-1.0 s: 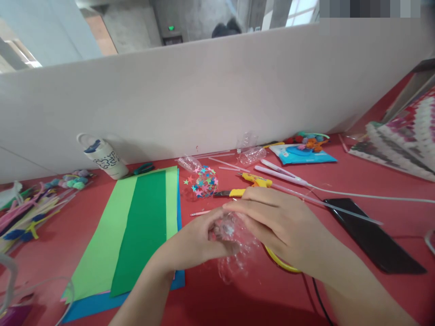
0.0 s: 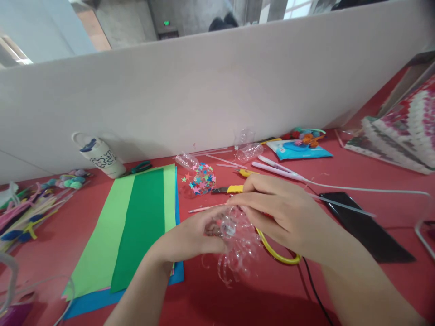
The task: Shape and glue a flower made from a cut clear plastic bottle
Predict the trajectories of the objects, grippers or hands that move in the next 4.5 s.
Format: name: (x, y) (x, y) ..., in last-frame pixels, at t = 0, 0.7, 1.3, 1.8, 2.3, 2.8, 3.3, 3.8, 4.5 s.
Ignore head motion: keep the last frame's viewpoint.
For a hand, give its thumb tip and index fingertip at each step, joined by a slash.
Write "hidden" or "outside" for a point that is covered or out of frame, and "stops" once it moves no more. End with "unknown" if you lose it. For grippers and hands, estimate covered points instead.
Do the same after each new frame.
clear plastic bottle flower with curled strips: (235, 243) (238, 245) (240, 249) (238, 252) (238, 256) (235, 248) (240, 244) (243, 248) (234, 247)
left hand: (231, 247)/(241, 219) (237, 265)/(246, 222) (228, 235)/(242, 234) (233, 232)/(236, 242) (235, 238)/(236, 243) (232, 231)/(236, 232) (228, 216)/(235, 232) (232, 221)/(233, 231) (225, 220)/(229, 230)
right hand: (245, 204)/(240, 218) (240, 207)/(228, 214) (238, 216)/(229, 224) (242, 219)/(236, 226) (242, 216)/(235, 227) (239, 208)/(228, 218) (236, 210)/(233, 222) (239, 209)/(237, 221) (234, 212)/(231, 218)

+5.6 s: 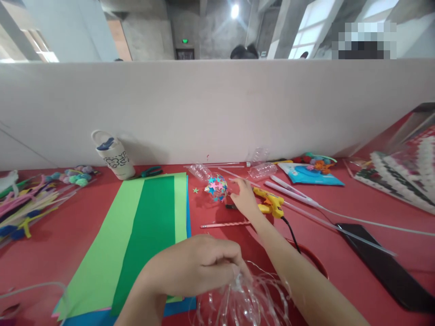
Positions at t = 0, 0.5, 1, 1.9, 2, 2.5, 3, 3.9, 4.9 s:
clear plastic bottle flower with curled strips: (241, 301) (241, 301) (240, 308) (247, 303) (245, 300) (234, 293) (223, 262) (229, 251) (227, 226)
plastic bottle flower with colorful stars: (217, 189) (218, 182) (212, 178) (240, 202) (239, 202) (218, 187) stops
left hand: (238, 268)/(253, 285) (232, 274)/(252, 293) (234, 281)/(250, 301) (235, 277)/(251, 295) (236, 278)/(252, 295) (232, 266)/(242, 287) (216, 226)/(220, 240) (215, 218)/(211, 230) (204, 202)/(202, 208)
right hand: (228, 188)/(228, 182) (222, 186)/(222, 176) (209, 181)/(214, 170) (262, 212)/(267, 200) (263, 213)/(267, 200) (232, 196)/(228, 191) (241, 191)/(240, 193) (332, 225)/(318, 234) (300, 225)/(287, 227)

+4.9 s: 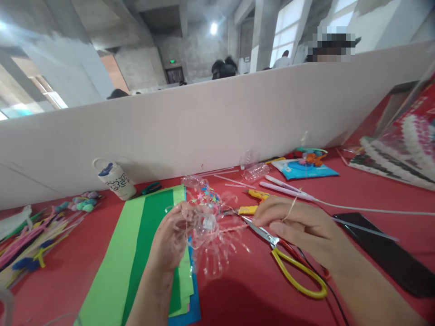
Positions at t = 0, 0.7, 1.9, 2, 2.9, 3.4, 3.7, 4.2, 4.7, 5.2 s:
clear plastic bottle flower with curled strips: (212, 233) (205, 217) (216, 222) (216, 222) (235, 215) (234, 209) (241, 210) (234, 234) (232, 237) (232, 234)
left hand: (190, 213)/(189, 219) (191, 211)/(191, 210) (201, 210)/(205, 205) (201, 212)/(205, 203) (215, 212)/(225, 202) (208, 214)/(218, 205) (209, 223)/(224, 209) (253, 250)/(234, 212) (252, 257)/(229, 218) (251, 261)/(224, 208)
right hand: (270, 224)/(258, 227) (251, 242)/(234, 239) (274, 252)/(263, 255) (281, 246)/(272, 249) (230, 234)/(225, 202) (240, 219)/(239, 206) (248, 216)/(245, 205) (239, 238)/(231, 223) (238, 245)/(228, 233) (238, 243)/(228, 226)

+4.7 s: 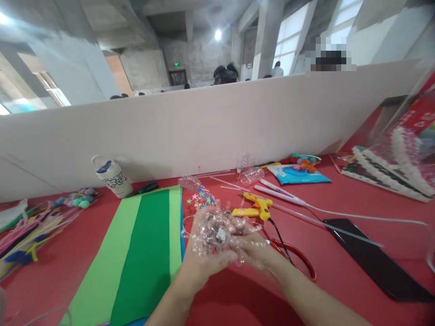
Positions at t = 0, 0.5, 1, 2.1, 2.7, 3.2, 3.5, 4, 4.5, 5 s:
clear plastic bottle flower with curled strips: (220, 235) (220, 232) (215, 235) (215, 231) (217, 231) (220, 231) (214, 227) (218, 231) (227, 248) (230, 265)
left hand: (237, 254)/(219, 217) (236, 258)/(215, 208) (234, 236)/(213, 208) (233, 235)/(213, 212) (236, 235)/(216, 209) (228, 228)/(225, 216) (215, 228)/(214, 215) (214, 234)/(216, 215) (224, 246)/(232, 231) (231, 265)/(240, 253)
right hand: (226, 243)/(218, 232) (225, 240)/(218, 225) (216, 246)/(211, 224) (217, 238)/(221, 228) (219, 239)/(221, 229) (223, 234)/(220, 219) (243, 206)/(242, 210) (252, 206)/(246, 210) (266, 201)/(252, 200) (255, 205)/(253, 208)

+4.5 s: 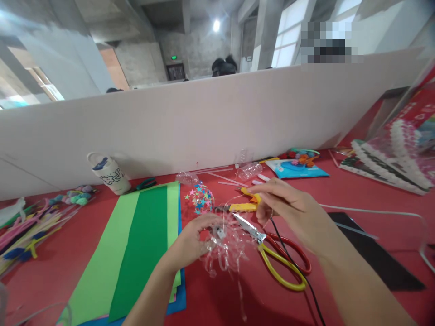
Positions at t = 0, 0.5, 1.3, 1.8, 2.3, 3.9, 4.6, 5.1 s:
clear plastic bottle flower with curled strips: (223, 243) (226, 258) (213, 227) (207, 219) (208, 217) (220, 229) (224, 235) (221, 238)
left hand: (221, 240)/(228, 226) (226, 258)/(236, 247) (213, 232)/(213, 220) (211, 220)/(209, 210) (211, 217)/(207, 209) (238, 238)/(223, 217) (236, 246)/(232, 223) (231, 239)/(226, 223)
right hand: (262, 195)/(247, 194) (251, 200)/(249, 203) (263, 200)/(257, 197) (233, 210)/(231, 206) (226, 223)/(221, 227) (220, 242)/(212, 229) (223, 246)/(218, 240) (225, 242)/(218, 232)

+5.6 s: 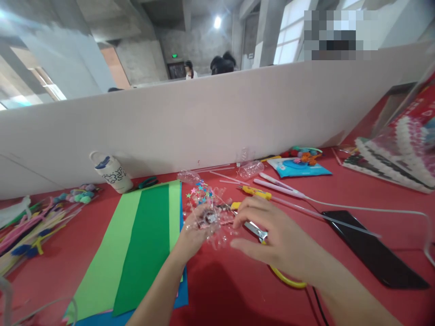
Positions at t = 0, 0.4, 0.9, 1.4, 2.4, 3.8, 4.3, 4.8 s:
clear plastic bottle flower with curled strips: (213, 222) (221, 242) (225, 256) (222, 252) (205, 227) (204, 215) (211, 218) (215, 233)
left hand: (220, 225)/(215, 212) (222, 240)/(226, 229) (225, 253)/(233, 244) (223, 250)/(229, 238) (213, 231)/(215, 210) (211, 220)/(207, 201) (215, 228)/(209, 203) (220, 238)/(218, 207)
right hand: (235, 234)/(239, 232) (256, 204)/(242, 205) (268, 200)/(262, 202) (262, 196)/(260, 202) (244, 203)/(232, 205) (229, 226)/(211, 213) (216, 230)/(214, 217) (228, 236)/(218, 214)

